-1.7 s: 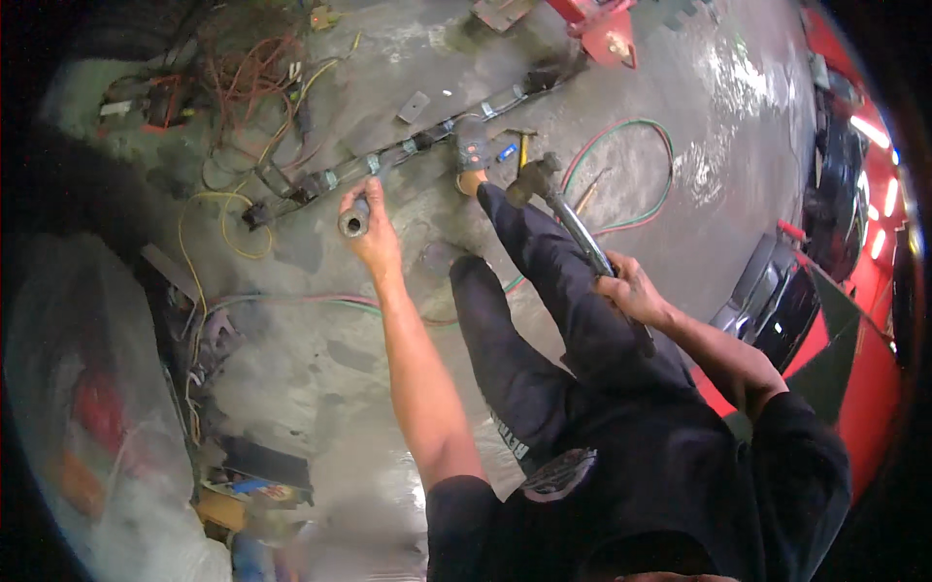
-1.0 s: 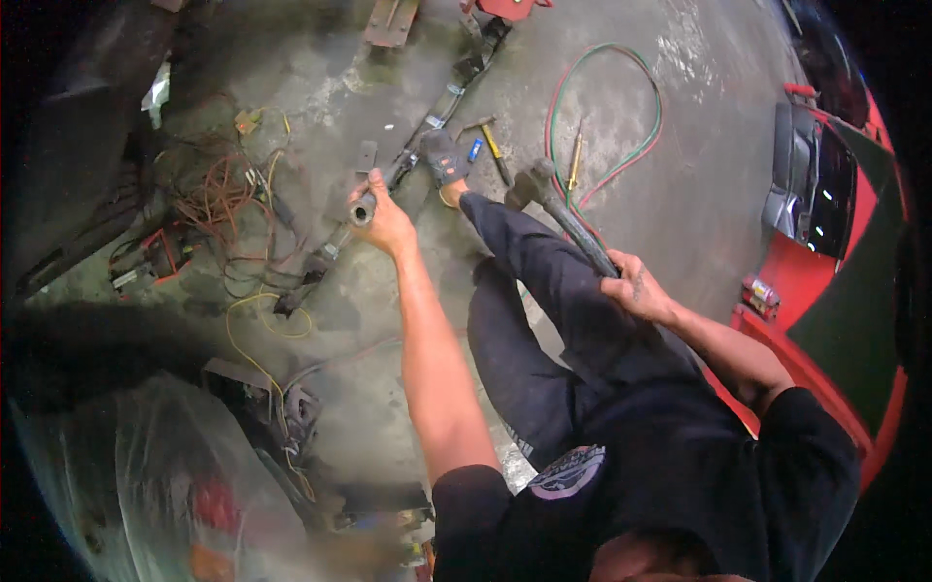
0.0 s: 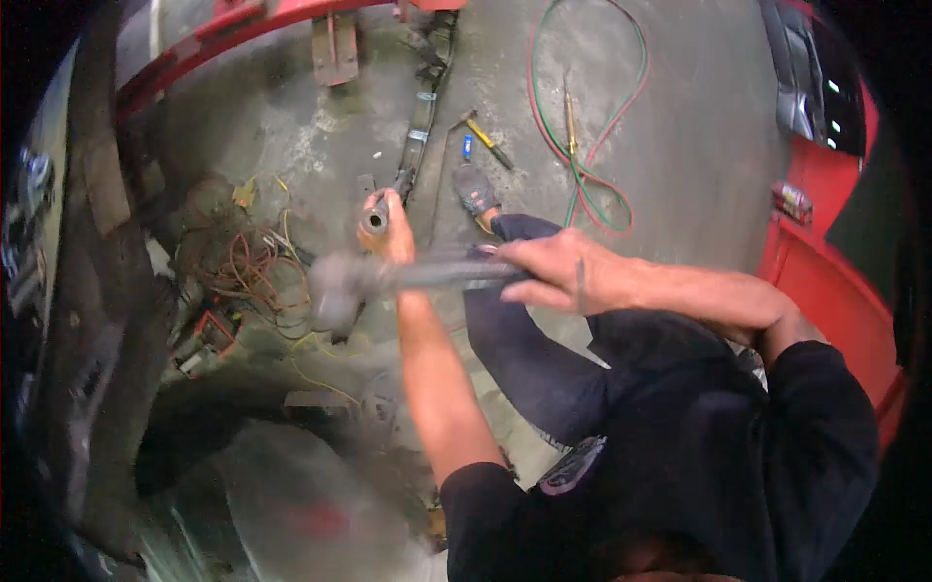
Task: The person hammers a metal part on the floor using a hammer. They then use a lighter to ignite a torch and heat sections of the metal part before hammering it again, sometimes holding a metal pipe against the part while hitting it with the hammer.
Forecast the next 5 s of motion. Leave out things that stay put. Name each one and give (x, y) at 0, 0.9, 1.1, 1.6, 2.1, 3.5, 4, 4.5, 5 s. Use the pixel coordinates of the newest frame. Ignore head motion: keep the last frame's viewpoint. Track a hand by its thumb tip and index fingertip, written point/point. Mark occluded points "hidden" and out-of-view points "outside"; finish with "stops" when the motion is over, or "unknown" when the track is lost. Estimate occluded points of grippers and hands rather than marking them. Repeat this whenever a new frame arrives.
large dark-handled hammer: (434, 274) (445, 228) (406, 307) (390, 309) (407, 234) (301, 303) (319, 270) (434, 166) (444, 161)
metal pipe with chisel tip: (383, 211) (383, 199) (389, 191) (392, 172) (380, 158) (370, 156) (374, 153) (376, 146) (385, 148)
left hand: (390, 193)/(385, 197) (382, 185)/(374, 181) (406, 167)/(399, 166) (411, 149)/(406, 148) (397, 143)/(394, 144) (392, 136)/(390, 133) (399, 131)/(396, 130) (399, 130)/(398, 128) (407, 133)/(403, 133)
right hand: (515, 292)/(514, 263) (511, 257)/(523, 232) (513, 291)/(524, 257) (512, 277)/(521, 246) (499, 253)/(517, 224) (441, 268)/(458, 229) (445, 245)/(460, 207) (485, 206)/(503, 185) (491, 211)/(504, 185)

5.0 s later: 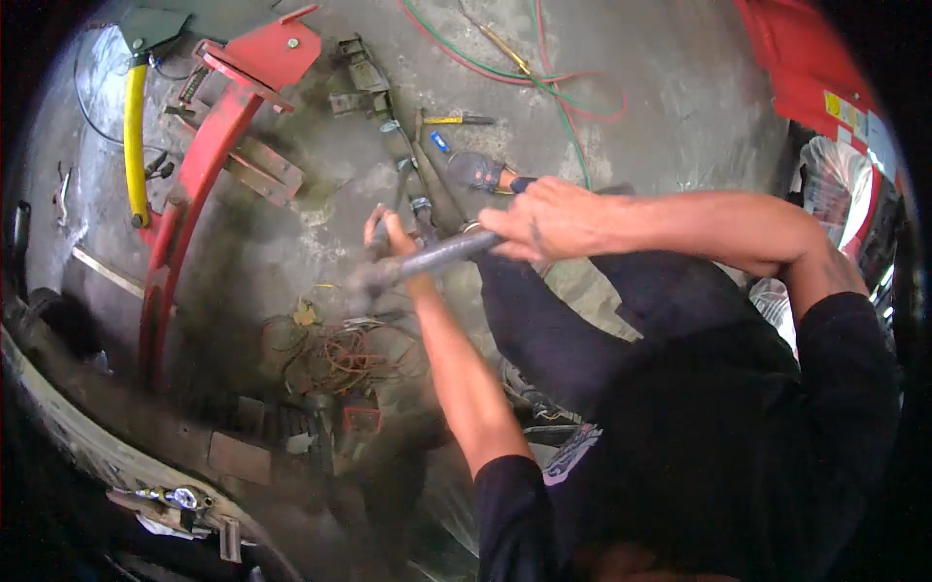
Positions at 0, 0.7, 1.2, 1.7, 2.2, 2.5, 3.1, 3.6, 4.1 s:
large dark-handled hammer: (444, 253) (470, 258) (622, 191) (657, 238) (580, 129) (490, 68) (490, 92) stops
metal pipe with chisel tip: (383, 233) (402, 251) (508, 279) (623, 341) (574, 332) (493, 294) (489, 279) (486, 267) (486, 267)
long curved metal beam with brackets: (418, 196) (418, 196) (418, 196) (418, 196) (418, 196) (418, 196) (418, 196) (433, 261) (433, 253)
left hand: (389, 216)/(386, 214) (412, 240)/(404, 236) (537, 283)/(531, 282) (665, 335)/(662, 322) (584, 323)/(574, 316) (495, 284)/(489, 280) (454, 282)/(440, 290) (444, 278)/(420, 289) (442, 280)/(419, 290)
right hand: (511, 277)/(506, 249) (541, 248)/(545, 223) (660, 222)/(648, 209) (713, 266)/(704, 245) (624, 184)/(614, 173) (505, 95)/(505, 84) (477, 98)/(459, 95) (408, 141)/(379, 160) (407, 141)/(382, 159)

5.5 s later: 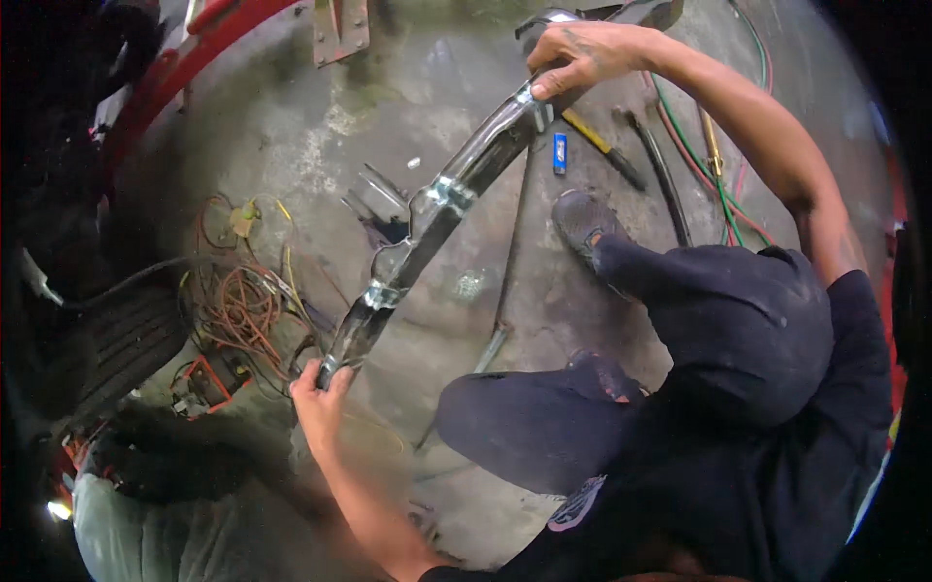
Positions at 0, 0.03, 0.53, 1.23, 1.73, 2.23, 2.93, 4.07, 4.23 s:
long curved metal beam with brackets: (437, 215) (433, 213) (408, 191) (390, 172) (368, 160) (450, 188) (491, 213) (471, 205) (473, 208)
left hand: (349, 367)/(331, 369) (349, 366)/(332, 369) (332, 349)/(331, 352) (348, 341)/(296, 327) (313, 356)/(278, 339) (371, 360)/(358, 320) (422, 339)/(419, 312) stops
right hand: (533, 100)/(565, 81) (534, 98)/(567, 78) (545, 93)/(504, 50) (548, 62)/(494, 35) (550, 36)/(503, 7) (588, 80)/(547, 74) (582, 119)/(567, 114) (555, 107)/(547, 98) (563, 117)/(548, 104)

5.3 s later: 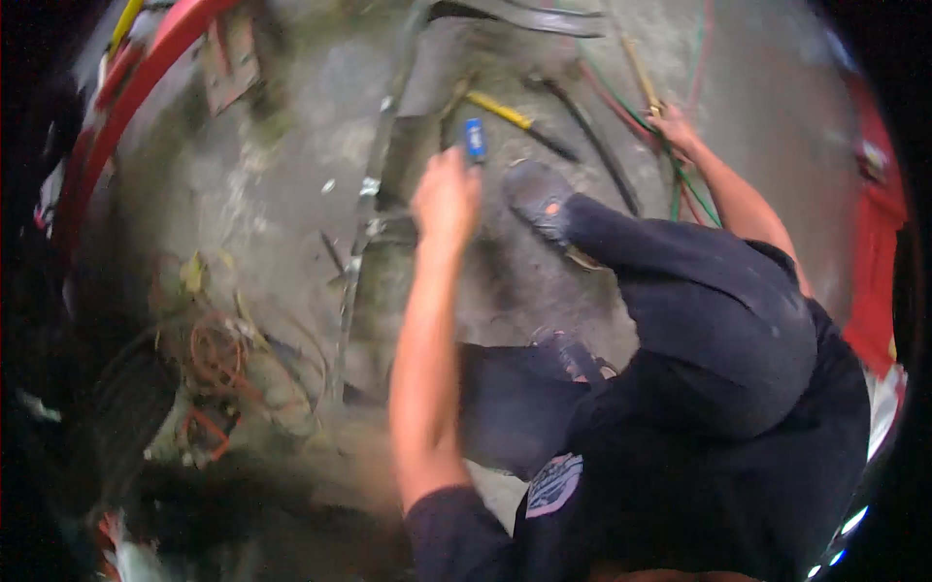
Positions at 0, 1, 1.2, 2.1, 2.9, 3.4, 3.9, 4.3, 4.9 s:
brass gas torch with hoses: (642, 77) (580, 45) (406, 132) (359, 178) (370, 210) (386, 206) (387, 199) (384, 187) (377, 184)
blue lighter: (475, 141) (536, 170) (540, 179) (330, 243) (269, 264) (268, 258) (275, 251) (323, 221) (401, 180)
left hand: (455, 178)/(433, 163) (517, 173)/(517, 151) (521, 190)/(523, 164) (306, 244)/(331, 231) (240, 271)/(265, 251) (238, 261)/(274, 248) (246, 258)/(276, 236) (298, 221)/(308, 217) (392, 165)/(417, 149)
right hand: (628, 118)/(640, 102) (701, 118)/(667, 46) (574, 164)/(527, 106) (534, 198)/(465, 136) (566, 224)/(496, 174) (564, 222)/(497, 175) (570, 225)/(510, 175) (564, 221)/(507, 169) (579, 210)/(572, 200)

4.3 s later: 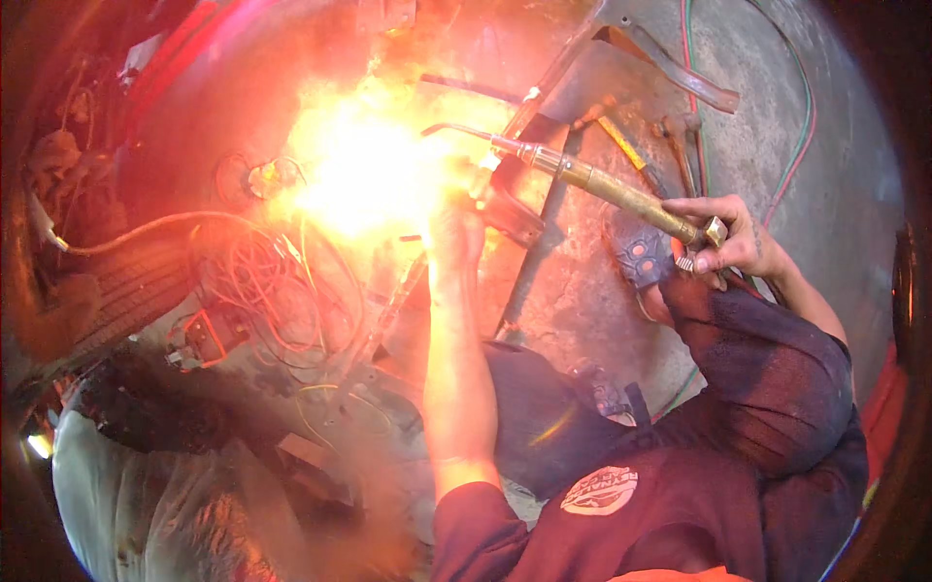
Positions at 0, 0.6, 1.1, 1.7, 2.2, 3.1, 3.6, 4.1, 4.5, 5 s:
brass gas torch with hoses: (588, 178) (607, 168) (607, 171) (617, 209) (603, 221) stops
blue lighter: (471, 177) (564, 176) (568, 181) (575, 222) (561, 230) stops
left hand: (449, 164)/(459, 165) (591, 160)/(604, 155) (595, 161)/(604, 171) (594, 195)/(612, 214) (576, 206)/(594, 226) stops
right hand: (692, 271)/(660, 207) (714, 267)/(706, 257) (714, 260)/(680, 209) (712, 284)/(677, 235) (686, 277)/(648, 242) (693, 270)/(646, 240) (685, 270)/(640, 243) (687, 270)/(642, 242) (685, 271)/(639, 242) (681, 279)/(644, 242)

